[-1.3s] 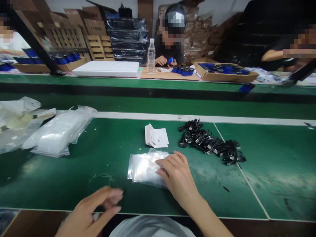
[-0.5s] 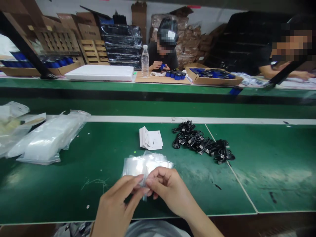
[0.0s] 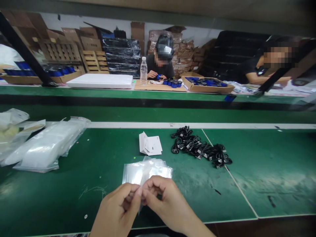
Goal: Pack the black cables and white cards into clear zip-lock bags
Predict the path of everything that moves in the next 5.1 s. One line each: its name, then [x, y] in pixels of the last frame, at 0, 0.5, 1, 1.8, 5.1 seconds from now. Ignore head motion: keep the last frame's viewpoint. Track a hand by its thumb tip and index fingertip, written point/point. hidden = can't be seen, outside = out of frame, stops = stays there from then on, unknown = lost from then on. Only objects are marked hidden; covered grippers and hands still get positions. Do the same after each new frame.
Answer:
clear zip-lock bag: [145, 180] [148, 177] [141, 179] [129, 161] [135, 173]
white printed card: hidden hidden [145, 144] [143, 191] [134, 173]
pile of black cables: [200, 147] [200, 147] [200, 147] [200, 147] [194, 160]
left hand: [142, 191]/[142, 200] [144, 189]/[144, 203] [142, 183]/[140, 197] [122, 168]/[125, 178] [150, 182]/[148, 191]
right hand: [142, 192]/[142, 197] [151, 190]/[149, 199] [143, 140]/[149, 134] [148, 188]/[146, 199] [204, 150]/[206, 142]

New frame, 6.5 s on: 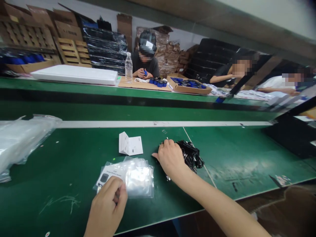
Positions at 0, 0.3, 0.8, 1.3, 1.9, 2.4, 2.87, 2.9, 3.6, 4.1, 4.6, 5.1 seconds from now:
clear zip-lock bag: [110, 178] [110, 179] [110, 181] [112, 183] [115, 182] [117, 183] [123, 181] [122, 181] [116, 187] [128, 220] [124, 210] [125, 208]
white printed card: [109, 178] [109, 178] [108, 180] [110, 181] [113, 180] [114, 179] [120, 176] [120, 176] [113, 185] [125, 220] [122, 216] [125, 213]
coiled black cable: hidden [152, 156] [128, 199] [125, 211] [130, 196] [128, 192] [131, 197] [130, 197] [118, 193] [120, 203] [124, 215] [126, 213]
left hand: [124, 185]/[122, 197] [125, 185]/[123, 198] [122, 188]/[124, 193] [122, 187]/[125, 194] [122, 199]/[125, 201] [126, 203]/[131, 201] [123, 201]/[128, 204] [123, 201]/[127, 204] [127, 210]/[132, 223] [127, 218]/[128, 217] [118, 195]/[121, 194] [116, 190]/[116, 196]
right hand: [152, 153]/[160, 152] [159, 154]/[152, 156] [130, 207]/[124, 216] [127, 214]/[118, 223] [133, 202]/[120, 203] [133, 196]/[132, 203] [130, 212]/[126, 201] [130, 211]/[127, 200] [133, 193]/[135, 187] [129, 212]/[133, 216] [137, 192]/[141, 201] [137, 191]/[138, 197]

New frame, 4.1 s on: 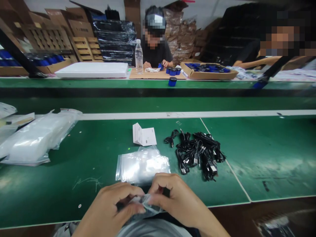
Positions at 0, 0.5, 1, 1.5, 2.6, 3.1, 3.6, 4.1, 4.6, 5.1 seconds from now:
clear zip-lock bag: [144, 204] [140, 195] [141, 193] [144, 195] [145, 200] hidden hidden hidden hidden hidden
coiled black cable: [137, 188] [140, 200] [142, 198] [145, 206] [146, 207] hidden hidden hidden hidden hidden
clear zip-lock bag: hidden hidden hidden hidden hidden hidden [138, 174] [129, 184] [137, 187] [137, 183]
left hand: [143, 202]/[144, 201] [134, 181]/[137, 181] [132, 177]/[132, 182] [141, 183]/[142, 181] [141, 183]/[143, 191] unknown
right hand: [146, 197]/[149, 201] [152, 180]/[156, 189] [153, 179]/[153, 185] [147, 185]/[147, 194] [149, 183]/[148, 193] [141, 189]/[138, 172] [144, 185]/[135, 182] [151, 176]/[153, 166] [135, 189]/[144, 189] [134, 188]/[133, 195]

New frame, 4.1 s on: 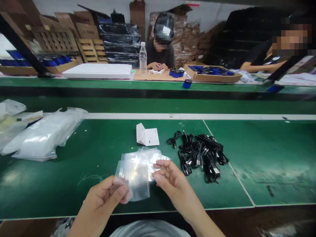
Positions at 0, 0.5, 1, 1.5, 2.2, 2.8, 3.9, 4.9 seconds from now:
clear zip-lock bag: [133, 182] [140, 185] [141, 181] [142, 175] [132, 174] [129, 170] [131, 169] [119, 155]
left hand: [130, 186]/[128, 197] [135, 192]/[134, 182] [138, 190]/[144, 186] [141, 189]/[140, 189] [142, 183]/[142, 193] [140, 179]/[140, 190] [131, 175]/[129, 187] [117, 162]/[121, 167]
right hand: [154, 175]/[156, 166] [139, 187]/[147, 188] [138, 186]/[136, 193] [145, 190]/[142, 199] [148, 190]/[137, 174] [147, 181]/[137, 171] [146, 159]/[146, 150] [148, 171]/[150, 183]

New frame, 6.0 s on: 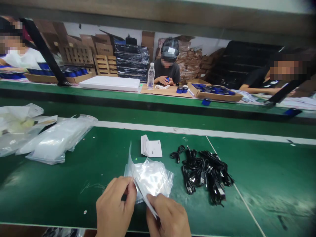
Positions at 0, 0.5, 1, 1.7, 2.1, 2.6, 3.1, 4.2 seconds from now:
clear zip-lock bag: [133, 170] [140, 175] [135, 180] [133, 178] [132, 178] [136, 178] [140, 183] [151, 197]
white printed card: [146, 199] [144, 181] [132, 179] [132, 178] [131, 177] [133, 175] [137, 180] [151, 200]
coiled black cable: [177, 154] [177, 154] [177, 154] [173, 149] [164, 172] [151, 189] [145, 190] [151, 199]
left hand: [130, 182]/[133, 187] [144, 196]/[146, 201] [145, 197]/[147, 205] [145, 186]/[145, 197] [145, 185]/[146, 194] [143, 197]/[148, 197] [149, 206]/[155, 216] [142, 183]/[142, 188]
right hand: [153, 205]/[145, 204] [155, 199]/[152, 212] [152, 194]/[149, 193] [173, 155]/[175, 155] [165, 171]/[166, 182] [153, 190]/[157, 205] [153, 191]/[159, 200] [165, 183]/[166, 195]

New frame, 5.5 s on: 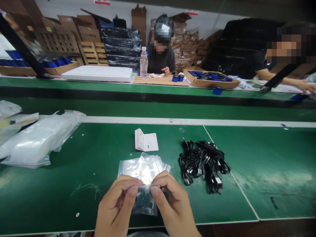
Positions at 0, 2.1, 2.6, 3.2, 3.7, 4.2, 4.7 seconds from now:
clear zip-lock bag: hidden [125, 222] [137, 191] [140, 191] [142, 184] [132, 179] [127, 182]
left hand: [136, 184]/[140, 188] [106, 233]/[98, 190] [131, 200]/[131, 191] [136, 198]/[144, 191] [139, 195]/[140, 198] [142, 190]/[140, 204] [137, 184]/[135, 198]
right hand: [154, 186]/[151, 195] [141, 207]/[137, 217] [140, 195]/[149, 201] [141, 190]/[136, 203] [147, 193]/[145, 205] [147, 191]/[144, 200] [138, 132]/[143, 139]

